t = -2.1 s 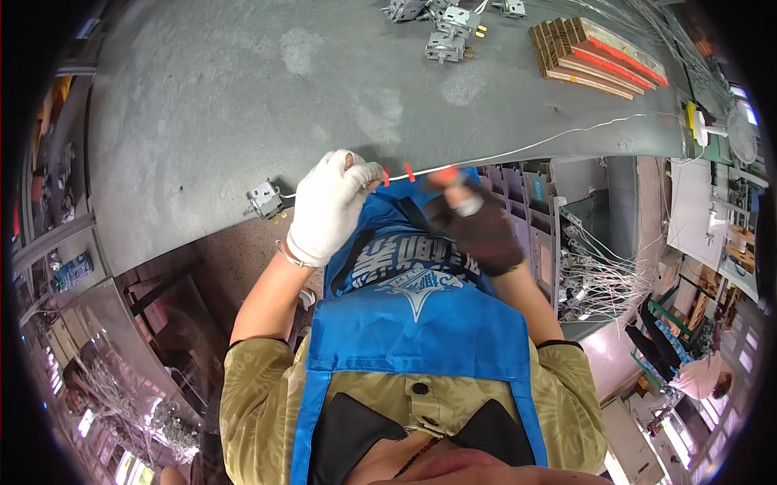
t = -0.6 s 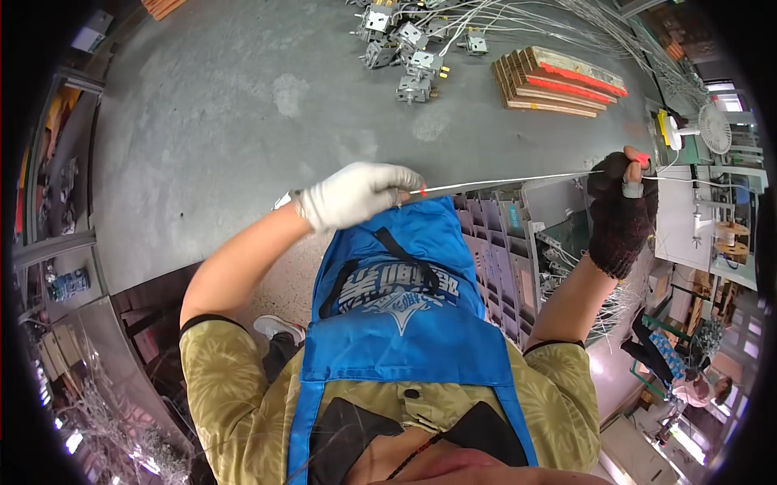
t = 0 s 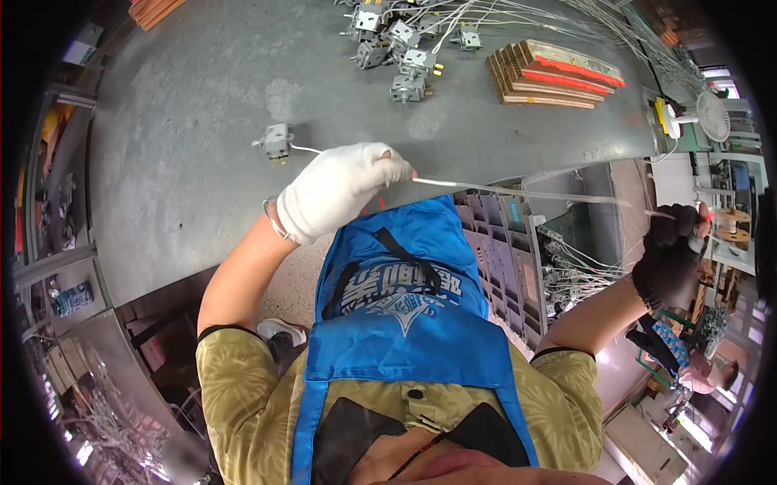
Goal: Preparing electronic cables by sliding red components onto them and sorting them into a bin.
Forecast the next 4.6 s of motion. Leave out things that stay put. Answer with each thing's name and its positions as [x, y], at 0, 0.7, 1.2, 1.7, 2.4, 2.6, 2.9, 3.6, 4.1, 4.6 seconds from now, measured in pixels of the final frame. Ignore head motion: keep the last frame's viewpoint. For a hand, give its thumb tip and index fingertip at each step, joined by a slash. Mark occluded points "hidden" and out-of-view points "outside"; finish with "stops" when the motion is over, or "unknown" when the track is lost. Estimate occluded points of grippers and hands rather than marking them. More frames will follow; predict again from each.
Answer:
metal switch with long white cable: [277, 141] [420, 137] [516, 222] hidden hidden hidden hidden hidden hidden hidden
metal switch with long white cable: hidden hidden hidden [351, 73] [134, 252] [155, 226] [159, 184] [179, 200] [187, 186] [184, 186]
small red tape strips: [708, 217] [678, 217] [647, 232] [604, 186] outside [388, 4] [617, 128] [675, 185] [647, 163] hidden
left hand: [380, 179]/[407, 174] [404, 149]/[407, 140] [460, 39]/[455, 33] [402, 46]/[393, 46] [131, 267]/[129, 254] [117, 260]/[109, 246] [164, 197]/[159, 185] [332, 181]/[331, 177] stops
right hand: [708, 228]/[696, 230] [680, 223]/[675, 214] [635, 234]/[641, 223] [600, 198]/[591, 186] outside/[405, 3] [421, 5]/[372, 14] [639, 159]/[585, 131] [676, 187]/[672, 179] [653, 166]/[645, 164] [638, 155]/[634, 151]

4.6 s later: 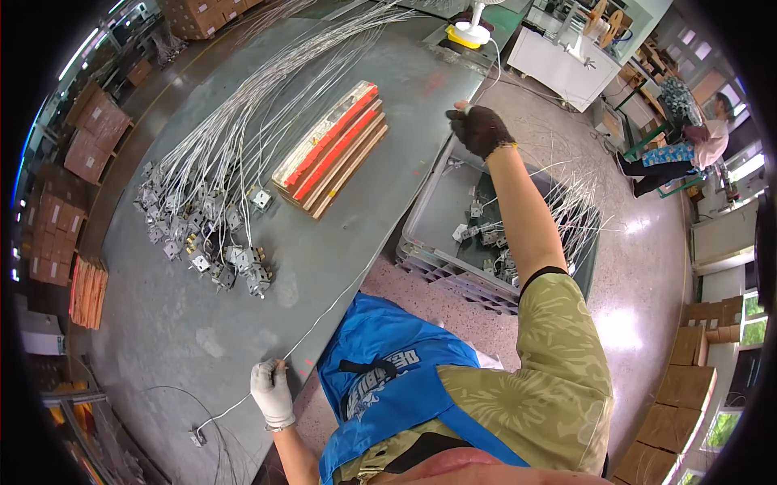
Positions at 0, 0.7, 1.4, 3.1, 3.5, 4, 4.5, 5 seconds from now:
metal switch with long white cable: [198, 436] [208, 419] [237, 405] [273, 430] stops
small red tape strips: hidden hidden hidden [354, 346] [320, 358] [323, 357] [329, 366] [315, 370]
left hand: [282, 364]/[277, 365] [293, 333]/[289, 329] [272, 348]/[267, 346] [313, 380]/[306, 379] stops
right hand: [458, 105]/[453, 106] [397, 171]/[411, 156] [427, 126]/[445, 125] [356, 356]/[364, 358] [325, 361]/[325, 369] [326, 358]/[329, 366] [333, 376]/[333, 374] [321, 380]/[324, 379]

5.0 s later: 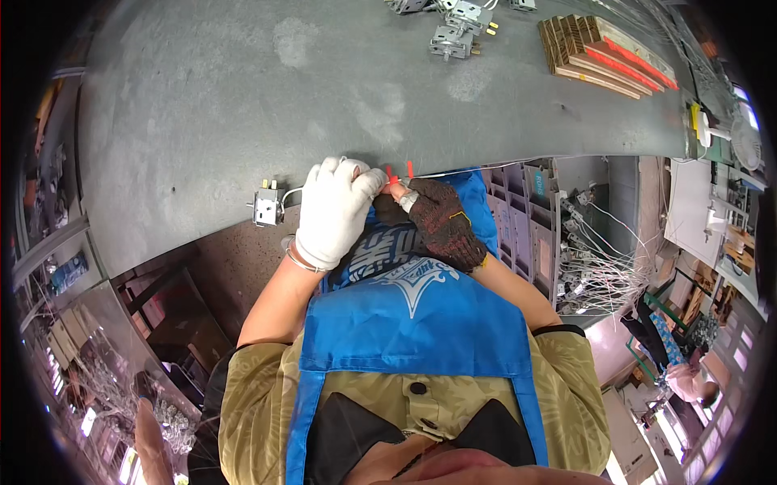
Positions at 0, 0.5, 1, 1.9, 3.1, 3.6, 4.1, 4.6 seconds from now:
metal switch with long white cable: [268, 204] [263, 200] [266, 206] [435, 183] [479, 142] [600, 209] hidden hidden
metal switch with long white cable: [452, 42] [452, 42] [452, 42] [452, 42] [452, 42] [429, 52] [404, 64] [379, 77]
left hand: [370, 190]/[380, 182] [371, 187]/[381, 176] [377, 206]/[389, 199] [421, 188]/[441, 178] [472, 149]/[498, 136] [586, 220]/[609, 217] [513, 30]/[523, 15] [466, 40]/[462, 24]
right hand: [392, 197]/[387, 195] [395, 225]/[390, 216] [614, 198]/[605, 185] [674, 214]/[663, 192] [698, 235]/[694, 221] [702, 267]/[698, 255] [629, 228]/[627, 219] [605, 124]/[581, 108]

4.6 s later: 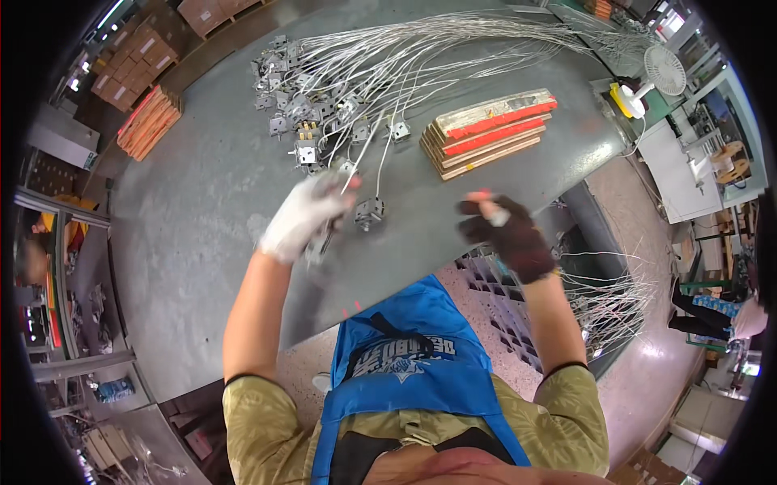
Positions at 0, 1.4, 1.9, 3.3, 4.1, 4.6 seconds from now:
metal switch with long white cable: [316, 250] [237, 315] [269, 337] stops
left hand: [350, 207]/[351, 189] [342, 301]/[338, 300] [332, 301]/[333, 297] [341, 322]/[334, 322] stops
right hand: [490, 200]/[472, 197] [572, 161]/[565, 160] [565, 168]/[571, 166] [490, 236]/[492, 226] [365, 312]/[361, 323] [419, 268]/[413, 285]

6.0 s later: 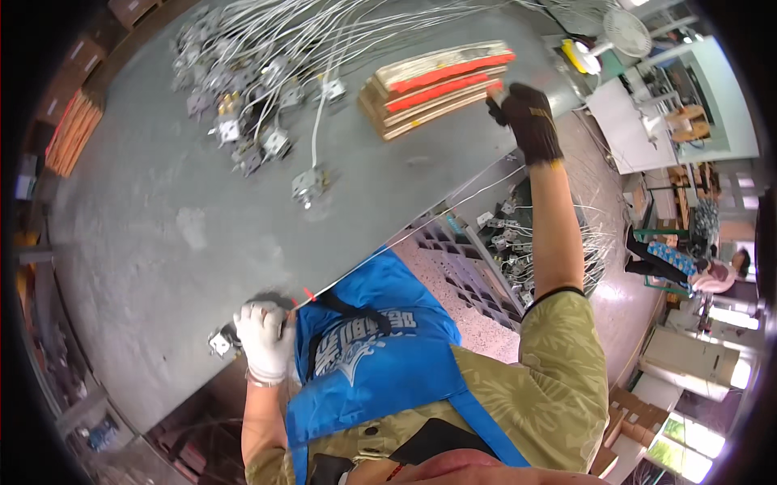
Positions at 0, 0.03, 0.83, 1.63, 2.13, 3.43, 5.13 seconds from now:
metal switch with long white cable: [222, 342] [224, 341] [223, 332] [222, 330] [222, 327] [269, 285] [503, 205]
small red tape strips: [494, 89] [484, 99] [314, 294] [343, 280] [433, 225] [591, 199] [552, 202]
left hand: [288, 315]/[283, 314] [288, 316]/[283, 314] [299, 306]/[294, 302] [294, 305]/[300, 297] [298, 303]/[302, 294] [270, 284]/[289, 266] [325, 125]/[314, 107]
right hand: [484, 93]/[486, 100] [477, 103]/[479, 110] [319, 298]/[315, 304] [348, 291]/[340, 289] [440, 228]/[422, 227] [593, 210]/[578, 202] [552, 202]/[542, 198]

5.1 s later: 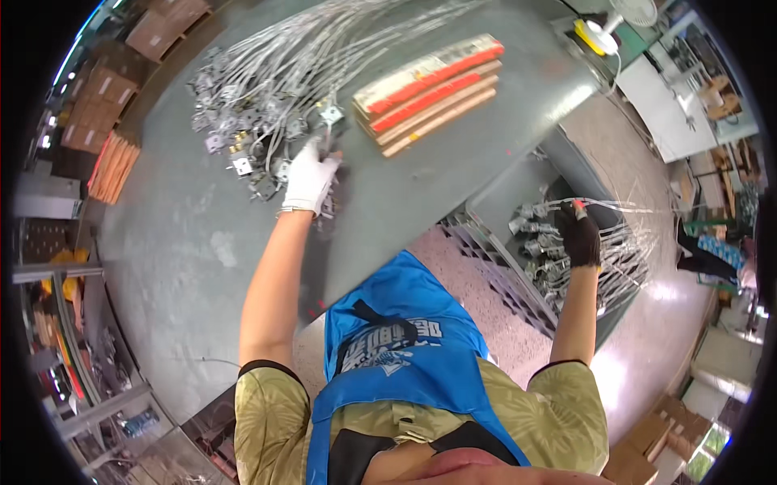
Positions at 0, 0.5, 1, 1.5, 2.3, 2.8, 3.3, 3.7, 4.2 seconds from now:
metal switch with long white cable: [324, 204] [260, 354] [165, 351] [211, 303] [229, 319] [230, 312] [243, 323] [250, 348] [262, 349]
small red tape strips: [579, 205] [305, 140] [349, 136] [525, 124] hidden hidden hidden hidden hidden
left hand: [333, 153]/[322, 137] [248, 322]/[249, 315] [181, 347]/[172, 338] [305, 299]/[300, 297] [316, 283]/[315, 276] [302, 256]/[296, 250] [308, 297]/[303, 294] [304, 323]/[301, 319] [315, 319]/[308, 316]
right hand: [579, 204]/[570, 201] [310, 125]/[292, 147] [362, 153]/[333, 147] [521, 140]/[527, 130] [530, 112]/[540, 120] [542, 102]/[553, 113] [549, 103]/[556, 111] [539, 99]/[548, 105] [554, 93]/[565, 102]

